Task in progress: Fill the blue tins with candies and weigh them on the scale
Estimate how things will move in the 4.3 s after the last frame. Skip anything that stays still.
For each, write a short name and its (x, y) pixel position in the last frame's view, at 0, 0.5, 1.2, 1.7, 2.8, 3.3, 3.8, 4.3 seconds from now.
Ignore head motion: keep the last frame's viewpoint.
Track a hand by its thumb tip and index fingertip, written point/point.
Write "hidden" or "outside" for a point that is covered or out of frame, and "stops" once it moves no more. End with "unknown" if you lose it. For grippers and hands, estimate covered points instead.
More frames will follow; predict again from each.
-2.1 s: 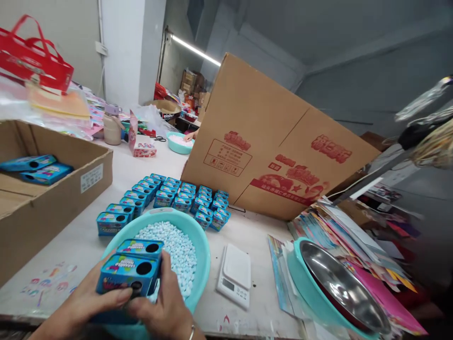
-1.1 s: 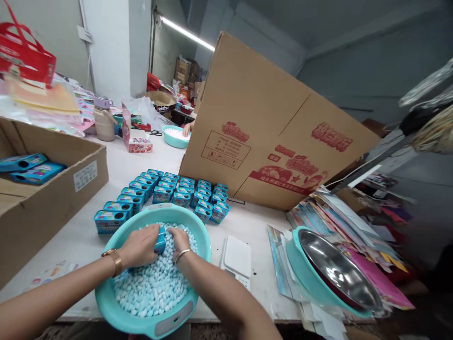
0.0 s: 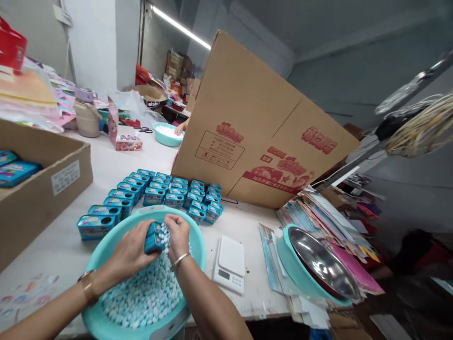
pair of blue candy tins: (154, 237) (151, 239) (151, 250) (157, 236) (152, 247) (149, 258) (125, 262) (142, 249)
left hand: (155, 250)/(154, 228) (149, 253)/(152, 230) (144, 261)/(156, 240) (157, 251)/(158, 228) (152, 255)/(155, 228) (145, 273)/(150, 236) (129, 274)/(136, 235) (140, 259)/(142, 233)
right hand: (164, 221)/(165, 220) (167, 222)/(164, 223) (166, 229)/(164, 233) (166, 220)/(168, 222) (164, 222)/(163, 225) (177, 224)/(166, 227) (133, 329)/(136, 303) (165, 244)/(168, 249)

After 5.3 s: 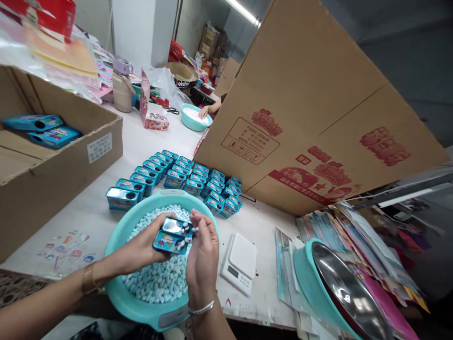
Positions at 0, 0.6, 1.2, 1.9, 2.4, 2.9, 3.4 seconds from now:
pair of blue candy tins: (173, 236) (165, 234) (201, 184) (163, 188) (169, 186) stops
pair of blue candy tins: (125, 195) (125, 195) (125, 195) (125, 195) (125, 209) (166, 181) (193, 195)
teal plastic basin of blue candies: (162, 260) (162, 260) (165, 257) (171, 251) (171, 254) (171, 260) (177, 261)
left hand: (172, 255)/(181, 220) (162, 252)/(174, 214) (128, 241)/(126, 215) (117, 219)/(101, 191) (116, 217)/(128, 198) (165, 188)/(164, 166) (187, 201)/(198, 188)
right hand: (198, 218)/(193, 218) (188, 231)/(190, 211) (204, 196)/(205, 161) (166, 197)/(163, 176) (214, 240)/(214, 225) (207, 294)/(212, 273) (222, 298)/(220, 272)

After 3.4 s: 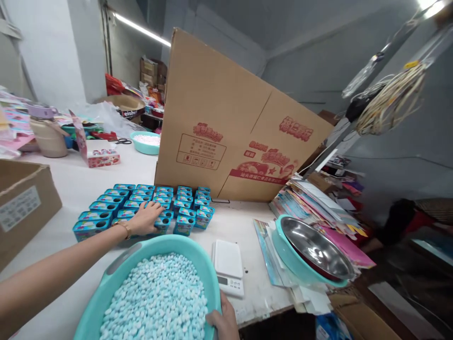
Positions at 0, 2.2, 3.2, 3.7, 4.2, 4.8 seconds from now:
pair of blue candy tins: hidden (52, 221) (149, 293) (130, 295) (140, 285) (148, 276)
teal plastic basin of blue candies: (152, 302) (139, 304) stops
left hand: (156, 231)/(166, 213) outside/(21, 178) (133, 316)/(150, 277) (116, 298)/(138, 266) unknown
right hand: (211, 317)/(205, 291) (104, 240)/(122, 210) (174, 246)/(144, 271) (157, 259)/(146, 276) (160, 280)/(171, 262) (167, 244)/(165, 245)

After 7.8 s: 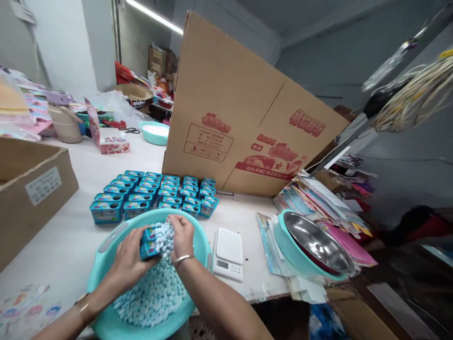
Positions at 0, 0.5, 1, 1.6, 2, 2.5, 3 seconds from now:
pair of blue candy tins: (151, 243) (155, 234) (150, 244) (155, 251) (130, 270) (136, 248) (153, 252)
left hand: (157, 251)/(152, 228) (156, 250)/(155, 225) (154, 254)/(156, 226) (158, 267)/(162, 232) (131, 286)/(140, 245) (138, 261)/(136, 232) (149, 266)/(152, 235)
right hand: (170, 214)/(169, 219) (169, 209)/(167, 213) (171, 207)/(163, 216) (176, 216)/(162, 228) (143, 290)/(147, 264) (159, 255)/(165, 258) (188, 219)/(186, 223)

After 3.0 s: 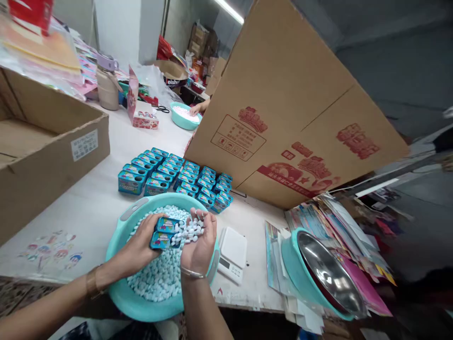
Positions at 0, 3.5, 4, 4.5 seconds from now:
pair of blue candy tins: hidden outside (179, 228) (156, 210)
right hand: (207, 213)/(203, 215) (143, 206)/(149, 177) (184, 248)/(201, 212) (217, 227)/(206, 228)

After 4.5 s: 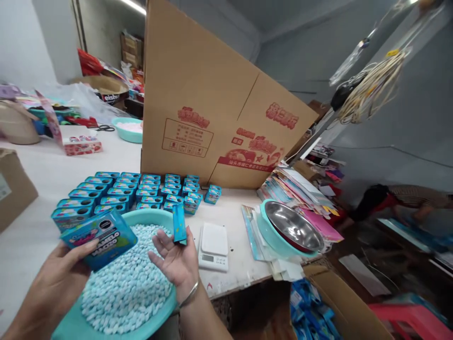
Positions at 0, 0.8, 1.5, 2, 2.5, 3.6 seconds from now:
pair of blue candy tins: (105, 238) (138, 251) (134, 260) (130, 262) (126, 263) (129, 242)
left hand: (108, 233)/(105, 225) (120, 271)/(138, 243) (114, 270)/(140, 266) unknown
right hand: (186, 230)/(171, 235) (148, 246)/(158, 231) (148, 242)/(135, 243) (110, 248)/(121, 250) (153, 242)/(158, 238) (150, 211)/(146, 218)

